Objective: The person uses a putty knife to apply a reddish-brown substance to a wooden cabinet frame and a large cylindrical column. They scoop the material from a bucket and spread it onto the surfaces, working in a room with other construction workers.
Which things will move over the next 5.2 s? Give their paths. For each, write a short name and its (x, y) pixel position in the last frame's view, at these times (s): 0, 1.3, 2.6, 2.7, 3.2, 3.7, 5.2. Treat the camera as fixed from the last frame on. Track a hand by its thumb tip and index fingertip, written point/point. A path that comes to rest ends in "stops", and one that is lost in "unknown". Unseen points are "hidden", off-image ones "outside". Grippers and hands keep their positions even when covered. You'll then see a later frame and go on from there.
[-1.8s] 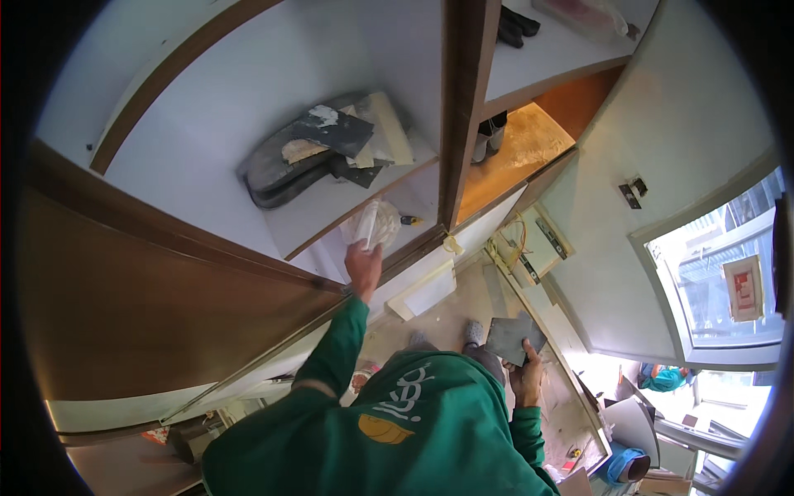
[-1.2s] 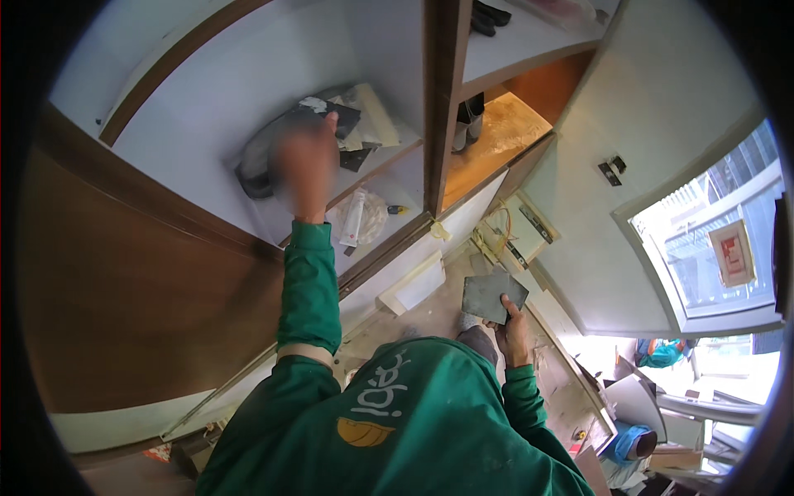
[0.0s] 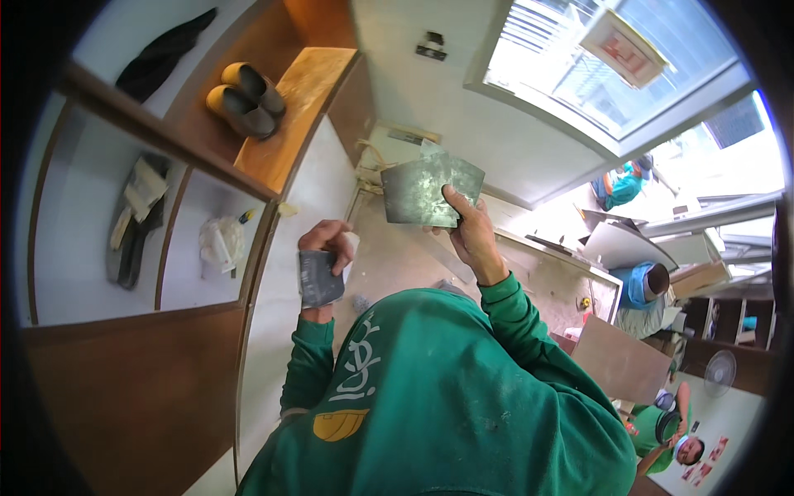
grey metal scraper blade: (428, 190) (509, 171) (524, 167) (531, 172) (541, 214) (534, 194) (503, 152)
dark metal scraper blade: (433, 193) (578, 236) (574, 218) (568, 214) (567, 227) (595, 227) (546, 198)
worn dark sandpaper piece: (320, 277) (405, 196) (418, 213) (423, 219) (440, 262) (417, 216) (459, 214)
left hand: (328, 227)/(346, 228) (506, 167)/(499, 170) (527, 172)/(520, 170) (532, 175)/(526, 171) (541, 227)/(535, 225) (533, 178)/(527, 185) (512, 170)/(501, 161)
right hand: (452, 185)/(436, 187) (582, 241)/(569, 233) (584, 216)/(572, 208) (578, 212)/(568, 205) (574, 222)/(569, 217) (613, 231)/(606, 222) (559, 205)/(550, 198)

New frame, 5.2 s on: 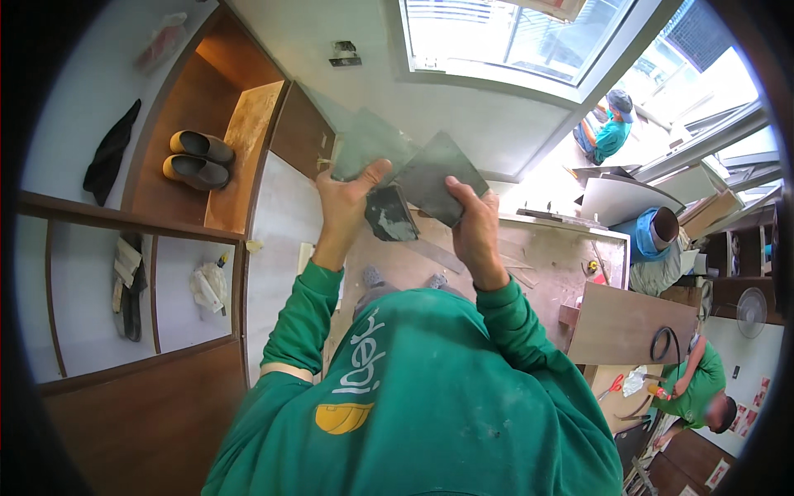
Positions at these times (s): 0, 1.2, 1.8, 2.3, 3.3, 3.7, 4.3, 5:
grey metal scraper blade: (372, 149) (406, 187) (364, 193) (383, 236) (397, 188) (375, 178) (368, 173) (398, 165)
dark metal scraper blade: (440, 179) (461, 181) (394, 232) (429, 179) (448, 182) (452, 211) (407, 187) (435, 159)
worn dark sandpaper piece: (391, 215) (396, 255) (356, 224) (365, 264) (400, 237) (369, 231) (356, 256) (387, 244)
left hand: (384, 164)/(378, 158) (418, 208)/(416, 191) (361, 170)/(391, 198) (381, 215)/(404, 216) (390, 195)/(395, 192) (376, 177)/(375, 175) (358, 201)/(365, 203) (389, 177)/(386, 194)
right hand: (456, 183)/(450, 177) (464, 172)/(461, 163) (410, 220)/(399, 219) (449, 166)/(439, 166) (451, 190)/(448, 164) (451, 225)/(442, 207) (428, 172)/(410, 173) (421, 168)/(418, 167)

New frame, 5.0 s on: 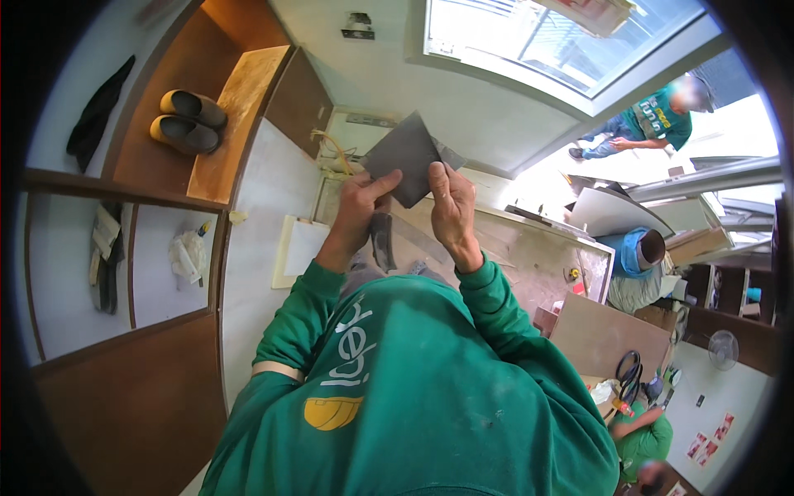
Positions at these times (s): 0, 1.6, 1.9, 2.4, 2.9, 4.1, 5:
grey metal scraper blade: (404, 157) (400, 145) (405, 185) (398, 149) (400, 216) (414, 198) (394, 196)
dark metal scraper blade: (445, 157) (450, 158) (452, 160) (457, 187) (439, 202) (467, 187) (446, 194)
worn dark sandpaper piece: (382, 241) (362, 242) (332, 236) (369, 235) (339, 274) (413, 268) (399, 264)
left hand: (393, 170)/(387, 187) (401, 179)/(403, 172) (401, 186)/(390, 176) (404, 170)/(406, 155) (405, 229)/(395, 214) (420, 207)/(421, 193) (404, 203)/(402, 193)
right hand: (430, 166)/(425, 162) (456, 156)/(460, 161) (456, 162)/(459, 157) (473, 183)/(468, 175) (440, 200)/(443, 197) (463, 198)/(462, 172) (441, 201)/(434, 177)

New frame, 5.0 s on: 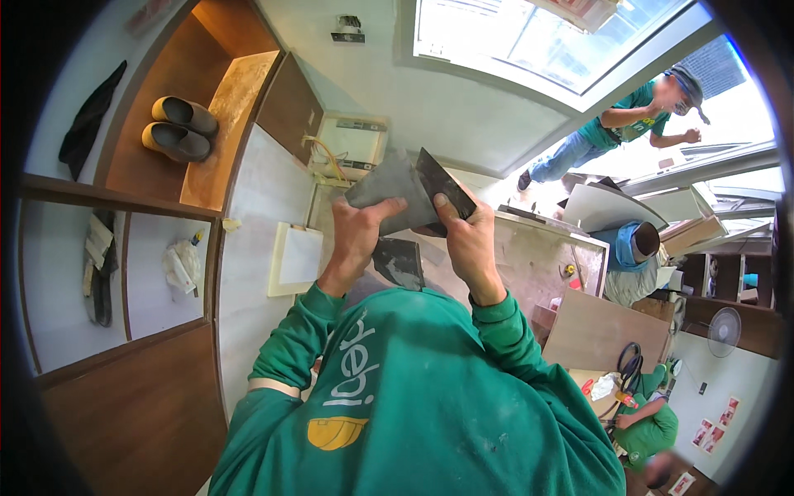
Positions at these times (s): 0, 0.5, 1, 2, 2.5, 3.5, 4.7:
grey metal scraper blade: (391, 195) (376, 182) (386, 206) (413, 230) (409, 241) (392, 186) (388, 199)
dark metal scraper blade: (443, 190) (477, 200) (447, 205) (463, 201) (473, 188) (493, 178) (452, 210)
worn dark sandpaper piece: (398, 263) (361, 257) (332, 271) (365, 277) (343, 268) (353, 257) (379, 288)
left hand: (401, 201)/(399, 191) (383, 187)/(382, 178) (379, 204)/(352, 226) (435, 196)/(409, 201) (431, 205)/(407, 211) (378, 164)/(383, 157) (411, 213)/(410, 200)
right hand: (438, 197)/(430, 174) (489, 196)/(484, 189) (461, 191)/(450, 183) (473, 189)/(465, 175) (484, 178)/(483, 161) (508, 167)/(501, 156) (466, 192)/(457, 178)

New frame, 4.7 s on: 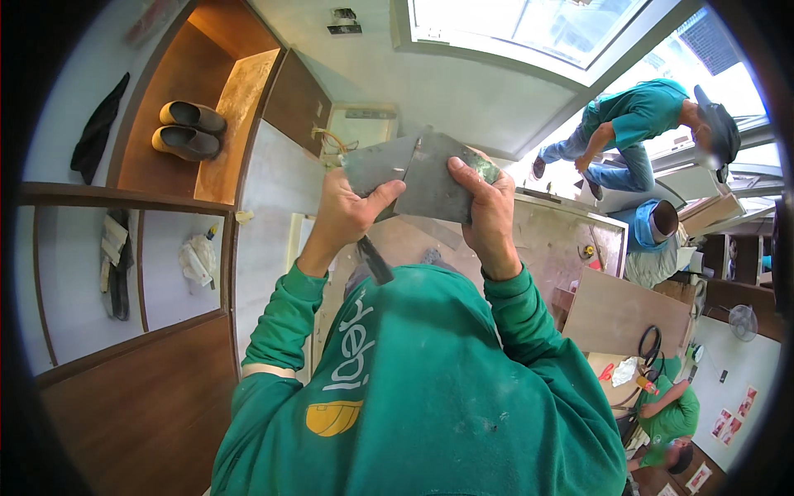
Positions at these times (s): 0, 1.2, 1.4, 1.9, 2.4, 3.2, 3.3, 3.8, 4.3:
grey metal scraper blade: (378, 171) (446, 153) (437, 166) (408, 148) (409, 198) (405, 177) (397, 167) (362, 203) (337, 185)
dark metal scraper blade: (444, 179) (469, 189) (475, 210) (459, 177) (452, 163) (453, 180) (441, 222) (456, 210) (347, 209)
worn dark sandpaper piece: (373, 260) (400, 249) (374, 228) (382, 234) (345, 248) (343, 216) (342, 215) (317, 248) (336, 255)
left hand: (402, 183)/(401, 172) (450, 176)/(429, 156) (422, 150)/(397, 124) (414, 144)/(410, 155) (427, 197)/(415, 190) (408, 167)/(411, 170) (398, 157)/(402, 164) (353, 186)/(358, 205) (330, 198)/(336, 221)
right hand: (456, 159)/(448, 147) (495, 170)/(470, 172) (491, 181)/(464, 174) (479, 161)/(467, 153) (450, 151)/(448, 151) (461, 162)/(441, 167) (445, 210)/(442, 207) (455, 204)/(455, 204) (343, 203)/(336, 191)

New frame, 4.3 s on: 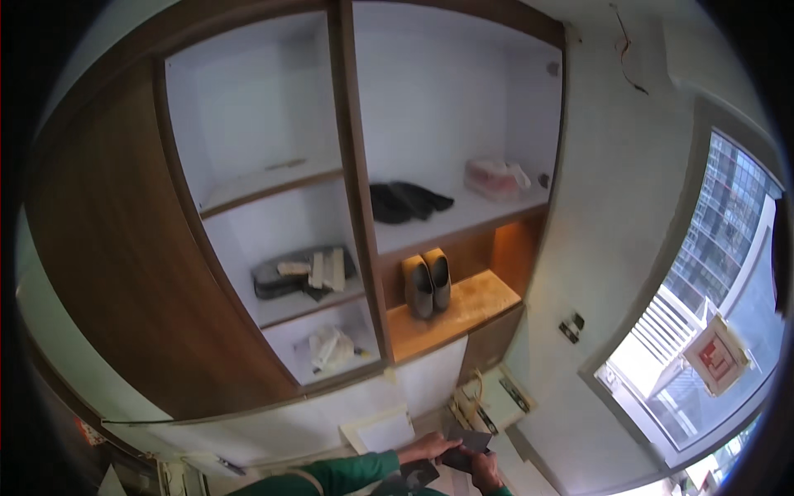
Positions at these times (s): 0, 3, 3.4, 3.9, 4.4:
grey metal scraper blade: (471, 440) hidden (304, 34) stops
dark metal scraper blade: (460, 459) hidden (307, 37) stops
worn dark sandpaper piece: (419, 472) hidden outside outside (146, 31)
left hand: (460, 443)/(444, 456) outside outside (228, 13)/outside (157, 42)/(141, 29)
right hand: (464, 454)/(467, 442) (310, 34)/(302, 29) (314, 42)/(311, 32) (311, 43)/(307, 41) (308, 45)/(304, 38)

